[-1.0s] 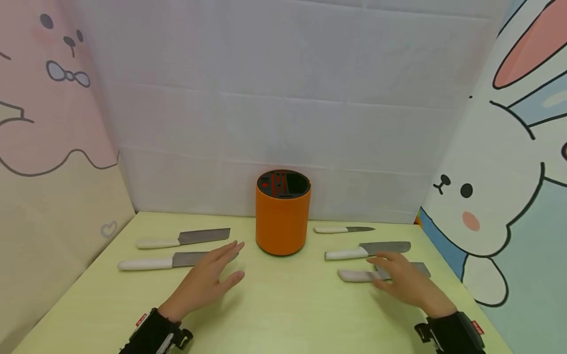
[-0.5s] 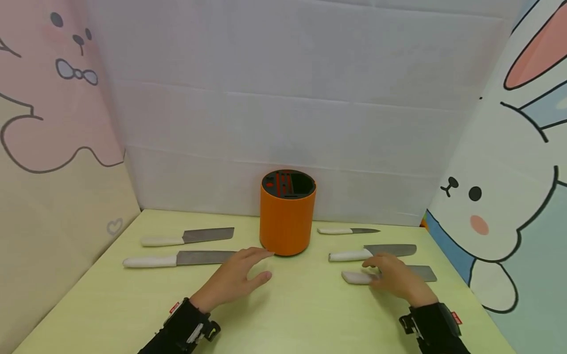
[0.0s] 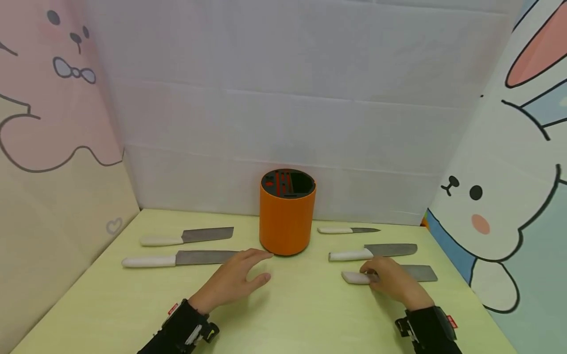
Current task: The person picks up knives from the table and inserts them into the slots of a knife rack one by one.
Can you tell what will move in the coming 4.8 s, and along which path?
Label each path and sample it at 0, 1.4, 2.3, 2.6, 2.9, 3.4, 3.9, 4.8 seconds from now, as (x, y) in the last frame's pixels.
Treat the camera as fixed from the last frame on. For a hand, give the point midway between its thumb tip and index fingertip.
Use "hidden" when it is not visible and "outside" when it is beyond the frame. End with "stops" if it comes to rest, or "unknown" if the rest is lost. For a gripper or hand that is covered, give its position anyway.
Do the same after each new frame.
white-handled cleaver knife: (374, 277) (339, 255) (317, 240) (307, 240) stops
left hand: (271, 265) (271, 253) stops
right hand: (363, 279) (335, 255) (314, 227) (308, 223) (305, 223) stops

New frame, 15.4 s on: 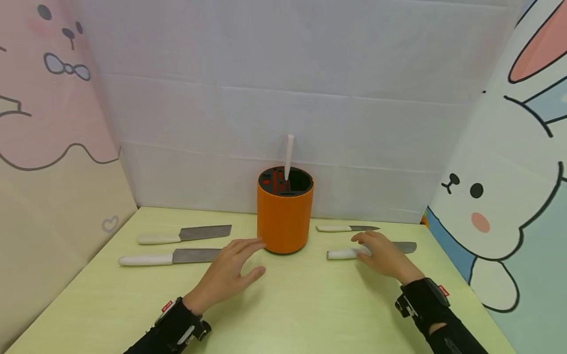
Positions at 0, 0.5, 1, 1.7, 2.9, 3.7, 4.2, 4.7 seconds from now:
white-handled kitchen knife with metal end cap: (366, 252) (358, 251) (358, 251) (358, 246) (334, 231) (315, 222) (302, 227) (299, 230)
right hand: (354, 248) (348, 253) (348, 254) (350, 249) (327, 228) (316, 214) (305, 218) (304, 221)

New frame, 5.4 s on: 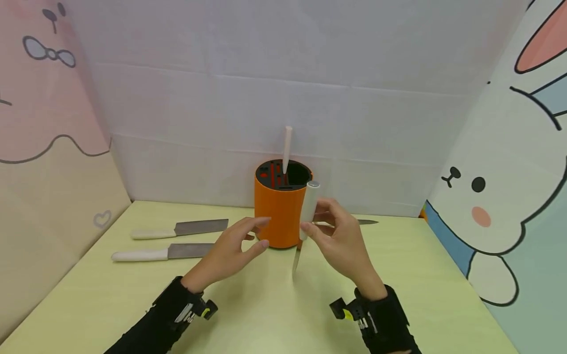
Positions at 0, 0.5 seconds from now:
left hand: (268, 232) (286, 203)

